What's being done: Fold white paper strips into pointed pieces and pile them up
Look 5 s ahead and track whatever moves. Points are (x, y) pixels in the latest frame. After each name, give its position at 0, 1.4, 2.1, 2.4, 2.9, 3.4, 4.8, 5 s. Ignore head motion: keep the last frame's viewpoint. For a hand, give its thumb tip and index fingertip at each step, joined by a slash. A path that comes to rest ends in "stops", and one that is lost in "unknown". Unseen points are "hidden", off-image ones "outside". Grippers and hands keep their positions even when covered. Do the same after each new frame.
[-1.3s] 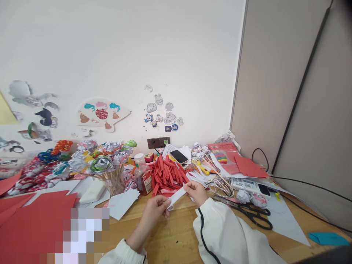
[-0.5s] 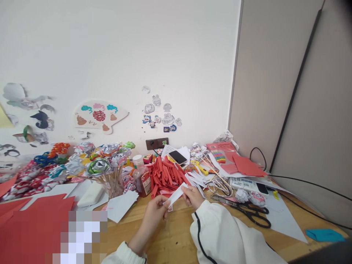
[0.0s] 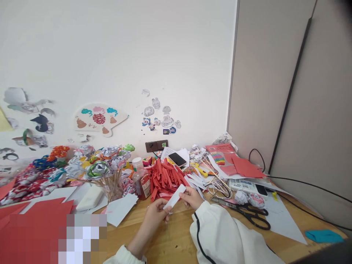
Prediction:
white paper strip: (174, 198) (172, 198) (172, 194) (171, 195) (172, 195) (172, 195) (169, 193) (169, 193)
left hand: (174, 207)/(171, 209) (170, 201)/(173, 205) (170, 201)/(172, 202) (174, 205)/(173, 202) (176, 206)/(174, 202) (176, 208)/(173, 198) (172, 202)/(170, 206) (172, 202)/(170, 200)
right hand: (178, 194)/(180, 196) (175, 209)/(176, 207) (175, 203)/(175, 204) (175, 205)/(175, 205) (176, 203)/(177, 204) (178, 204)/(175, 197) (173, 209)/(173, 196) (172, 210)/(172, 196)

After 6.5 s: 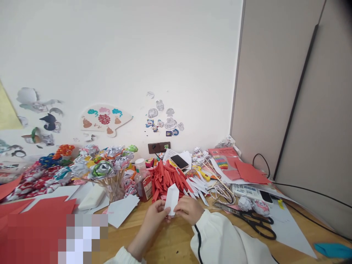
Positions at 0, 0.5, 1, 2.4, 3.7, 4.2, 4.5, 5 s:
left hand: (172, 207)/(170, 207) (174, 207)/(173, 209) (178, 212)/(175, 210) (175, 209)/(173, 212) (176, 206)/(171, 206) (174, 206)/(170, 204) (174, 206)/(170, 204) (177, 209)/(174, 203)
right hand: (176, 213)/(173, 214) (175, 207)/(175, 207) (177, 208)/(176, 205) (177, 210)/(175, 204) (176, 212)/(175, 204) (174, 214)/(175, 201) stops

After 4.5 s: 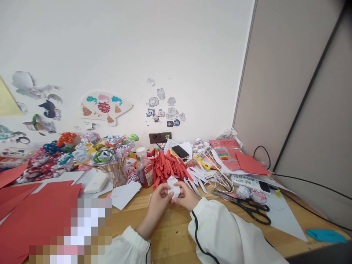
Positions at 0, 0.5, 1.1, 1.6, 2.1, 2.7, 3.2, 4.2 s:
left hand: (174, 192)/(170, 190) (177, 195)/(174, 190) (176, 192)/(172, 189) (171, 188)/(168, 183) (168, 186)/(168, 190) (169, 188)/(170, 187) (167, 191)/(170, 186) (169, 188)/(168, 188)
right hand: (173, 200)/(175, 187) (173, 203)/(173, 186) (176, 191)/(175, 181) (174, 197)/(176, 180) (180, 190)/(181, 187) (180, 189)/(179, 185) (181, 187)/(180, 184) (180, 190)/(177, 189)

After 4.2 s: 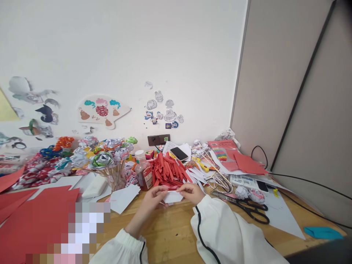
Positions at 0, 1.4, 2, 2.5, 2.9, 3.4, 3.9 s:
white paper strip: (173, 197) (175, 202) (175, 201) (170, 200) (168, 193) (171, 189) (173, 186)
left hand: (168, 191)/(168, 190) (173, 197)/(174, 200) (172, 199)/(171, 201) (173, 195)/(171, 198) (169, 189)/(167, 196) (175, 199)/(172, 205) (176, 196)/(174, 205)
right hand: (180, 192)/(176, 191) (177, 198)/(174, 198) (182, 194)/(179, 190) (176, 195)/(175, 191) (170, 202)/(172, 202) (171, 199)/(174, 199) (173, 194)/(176, 198)

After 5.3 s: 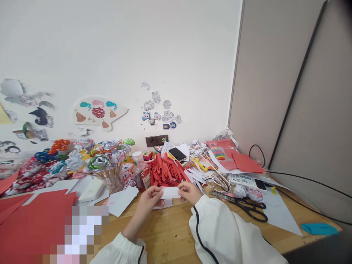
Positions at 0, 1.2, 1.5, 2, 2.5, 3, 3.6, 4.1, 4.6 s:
white paper strip: (171, 193) (171, 197) (173, 199) (173, 200) (172, 199) (175, 200) (174, 198) (171, 197) (168, 197)
left hand: (165, 191)/(163, 192) (169, 195)/(167, 195) (170, 199)/(170, 199) (171, 200)/(172, 201) (171, 197)/(172, 202) (172, 197)/(171, 205) (170, 196)/(169, 201) (170, 197)/(170, 195) (170, 197)/(169, 198)
right hand: (177, 192)/(178, 189) (178, 195)/(175, 193) (176, 196)/(175, 196) (177, 198)/(176, 197) (176, 199)/(174, 198) (178, 198)/(178, 198) (176, 201)/(173, 194) (176, 196)/(172, 194) (175, 198)/(171, 196)

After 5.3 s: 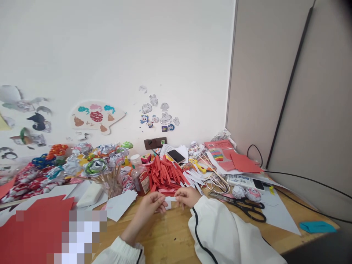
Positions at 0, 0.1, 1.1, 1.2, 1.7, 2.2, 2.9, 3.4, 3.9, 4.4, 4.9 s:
white paper strip: (170, 199) (171, 199) (170, 196) (170, 194) (184, 172) (191, 176) hidden hidden hidden hidden hidden
left hand: (167, 197)/(166, 200) (166, 197)/(167, 194) (162, 194)/(163, 190) (162, 193)/(161, 189) (160, 196)/(159, 189) (161, 203)/(161, 208) (165, 196)/(165, 203) (169, 199)/(171, 202) (174, 202)/(172, 205) (173, 201)/(172, 204) (174, 209)/(171, 208)
right hand: (176, 198)/(175, 199) (176, 198)/(177, 200) (179, 195)/(182, 196) (179, 194)/(182, 195) (193, 175)/(192, 178) (200, 175)/(198, 174) (178, 196)/(173, 196) (175, 196)/(176, 193) (175, 193)/(177, 187) (174, 197)/(176, 197) (176, 191)/(178, 193)

